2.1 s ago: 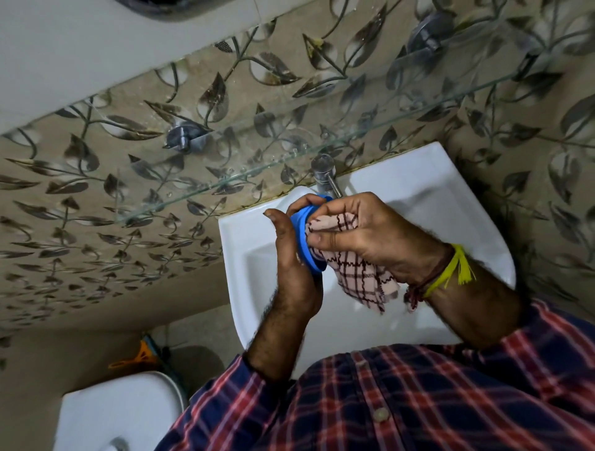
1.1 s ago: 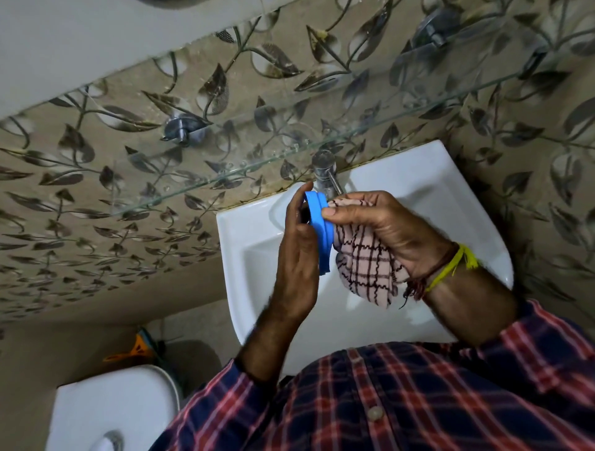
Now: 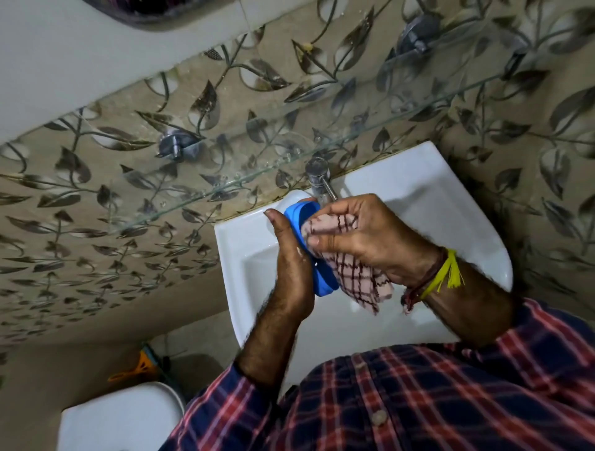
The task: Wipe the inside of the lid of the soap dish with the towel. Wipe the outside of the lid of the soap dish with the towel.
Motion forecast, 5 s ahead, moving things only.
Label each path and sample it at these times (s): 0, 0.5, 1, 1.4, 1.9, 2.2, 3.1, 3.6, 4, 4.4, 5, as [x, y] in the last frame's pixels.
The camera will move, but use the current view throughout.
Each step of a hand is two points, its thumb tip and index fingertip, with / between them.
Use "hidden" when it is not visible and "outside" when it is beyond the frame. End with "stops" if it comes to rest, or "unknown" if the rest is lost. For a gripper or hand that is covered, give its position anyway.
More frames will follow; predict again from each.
blue slotted soap dish half: [311, 247] [312, 244] [304, 240] [311, 246] [313, 248] [310, 249] [312, 254] [307, 267] [310, 262] [301, 254] [294, 239]
pink checked towel: [351, 260] [350, 261] [355, 278] [342, 274] [338, 279] [333, 273] [349, 245] [336, 240] [325, 237] [320, 247] [312, 244]
left hand: [270, 207]/[334, 205] [272, 202]/[335, 208] [263, 196]/[325, 213] [282, 196]/[332, 224] [287, 195]/[330, 223] [284, 197]/[323, 223] [280, 206]/[313, 210] [278, 219]/[316, 226] [278, 213]/[299, 227] [266, 210]/[285, 229] [254, 203]/[277, 213]
right hand: [311, 244]/[306, 226] [313, 246]/[308, 231] [312, 274]/[305, 260] [321, 288]/[309, 281] [345, 271]/[316, 281] [339, 258]/[324, 269] [322, 231]/[318, 220] [307, 223]/[306, 209] [310, 223]/[300, 216] [307, 237]/[295, 231] [312, 235]/[290, 232]

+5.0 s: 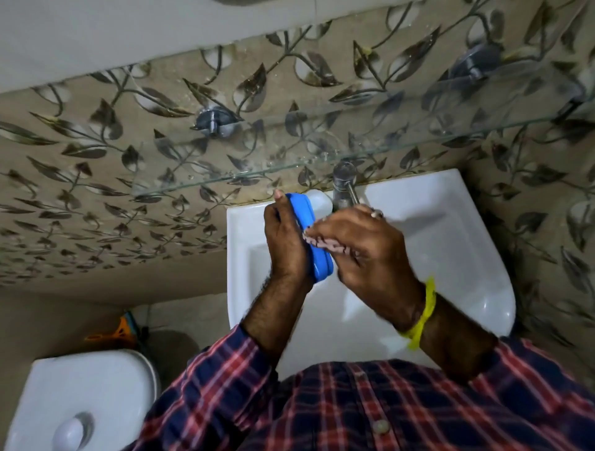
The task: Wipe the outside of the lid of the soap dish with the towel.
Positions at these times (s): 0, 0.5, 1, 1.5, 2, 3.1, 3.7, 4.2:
blue slotted soap dish half: [311, 237] [308, 236] [295, 220] [321, 226] [331, 247] [313, 240] [306, 225] [326, 239]
pink checked towel: [333, 245] [333, 244] [342, 255] [375, 232] [379, 248] [361, 245] [354, 233] [359, 233]
left hand: [280, 193]/[300, 208] [273, 196]/[298, 211] [260, 188]/[292, 202] [285, 192]/[275, 196] [331, 231]/[321, 230] [292, 218]/[303, 210] [284, 209]/[305, 202] [339, 244]/[315, 227]
right hand: [334, 237]/[314, 229] [338, 232]/[317, 222] [335, 239]/[325, 230] [355, 218]/[356, 204] [352, 232]/[349, 218] [344, 224]/[339, 212] [324, 230]/[337, 209] [335, 239]/[336, 224]

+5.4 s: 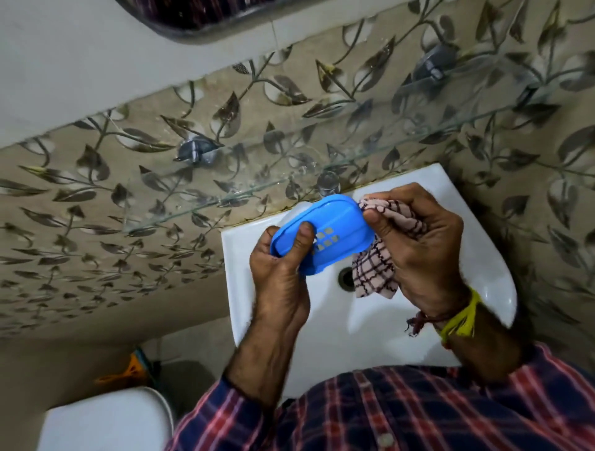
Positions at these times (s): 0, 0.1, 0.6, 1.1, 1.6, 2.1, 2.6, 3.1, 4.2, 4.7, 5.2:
blue slotted soap dish half: [324, 235] [323, 237] [331, 251] [323, 256] [327, 255] [318, 262] [324, 259] [333, 254] [324, 247] [318, 236] [314, 241]
pink checked towel: [383, 244] [383, 248] [350, 230] [329, 240] [337, 234] [318, 251] [340, 239] [364, 236] [346, 244] [325, 257] [314, 265]
left hand: [311, 229]/[299, 229] [318, 225]/[306, 228] [295, 222]/[335, 237] [283, 223]/[324, 235] [287, 229]/[324, 233] [275, 229]/[327, 232] [284, 227]/[321, 237] [285, 224]/[322, 229] [283, 216]/[310, 224] [273, 215]/[303, 213] [272, 216]/[303, 218]
right hand: [368, 206]/[373, 196] [367, 212]/[369, 203] [351, 235]/[341, 218] [341, 237]/[322, 229] [352, 241]/[330, 227] [338, 252]/[312, 241] [352, 247]/[332, 237] [371, 238]/[354, 233] [352, 241]/[338, 235] [333, 245]/[314, 241] [324, 258]/[300, 256]

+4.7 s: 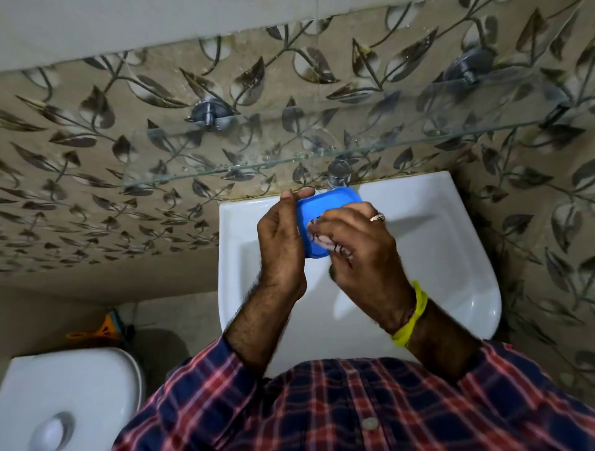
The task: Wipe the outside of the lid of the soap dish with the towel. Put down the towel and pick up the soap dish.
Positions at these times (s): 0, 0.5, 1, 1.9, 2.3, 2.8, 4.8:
blue slotted soap dish half: [325, 221] [321, 226] [314, 218] [319, 225] [319, 230] [316, 250] [259, 258]
pink checked towel: [330, 243] [318, 249] [331, 245] [358, 221] [344, 206] [354, 273] [249, 216]
left hand: [283, 193]/[314, 195] [282, 193]/[313, 200] [278, 190]/[298, 195] [281, 201]/[299, 198] [291, 199]/[306, 196] [309, 225]/[308, 221] [268, 254]/[258, 256]
right hand: [340, 233]/[321, 225] [328, 244]/[305, 238] [342, 238]/[322, 237] [357, 222]/[351, 213] [343, 204]/[336, 189] [331, 249]/[328, 235] [253, 203]/[270, 192]

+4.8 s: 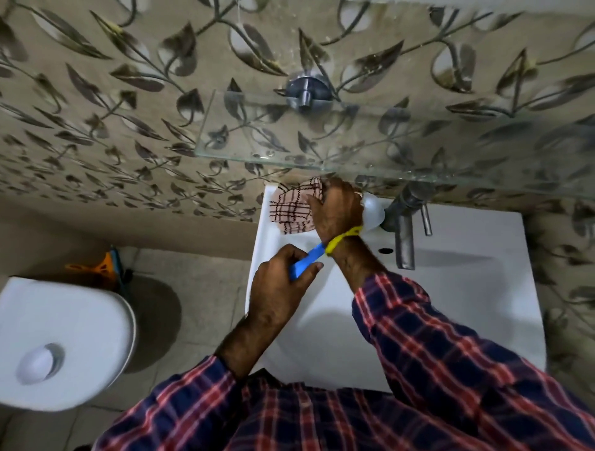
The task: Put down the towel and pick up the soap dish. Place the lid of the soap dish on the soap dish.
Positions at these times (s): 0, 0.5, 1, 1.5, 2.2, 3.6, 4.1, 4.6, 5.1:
blue slotted soap dish half: [307, 261] [303, 262] [303, 276] [319, 299] [344, 321] [379, 318] [386, 309] [412, 295] [505, 180]
white soap dish half with sticker: [368, 210] [355, 217] [366, 243] [399, 286] [412, 335] [410, 330] [416, 323] [453, 302] [572, 133]
left hand: [319, 260]/[305, 259] [308, 272]/[298, 270] [309, 293]/[292, 264] [323, 281]/[308, 256] [341, 272]/[354, 271] [394, 270]/[398, 257] [391, 256]/[412, 249] [415, 273]/[399, 237] [468, 170]/[450, 89]
right hand: [309, 196]/[328, 188] [361, 240]/[354, 231] [356, 245]/[354, 235] [368, 292]/[394, 251] [399, 313]/[384, 313] [401, 323]/[392, 279] [410, 315]/[399, 274] [422, 321]/[440, 261] [526, 200]/[579, 112]

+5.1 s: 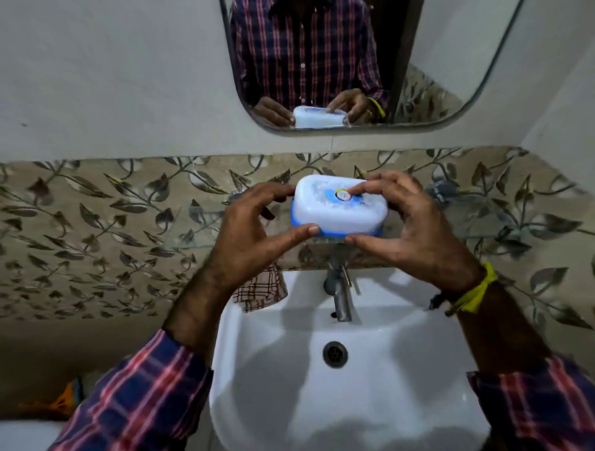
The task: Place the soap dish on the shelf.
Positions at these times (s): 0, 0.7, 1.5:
white soap dish half with sticker: [339, 203] [329, 204] [328, 206]
right hand: [352, 240]/[353, 194] [343, 229]/[337, 194] [344, 231]/[346, 195]

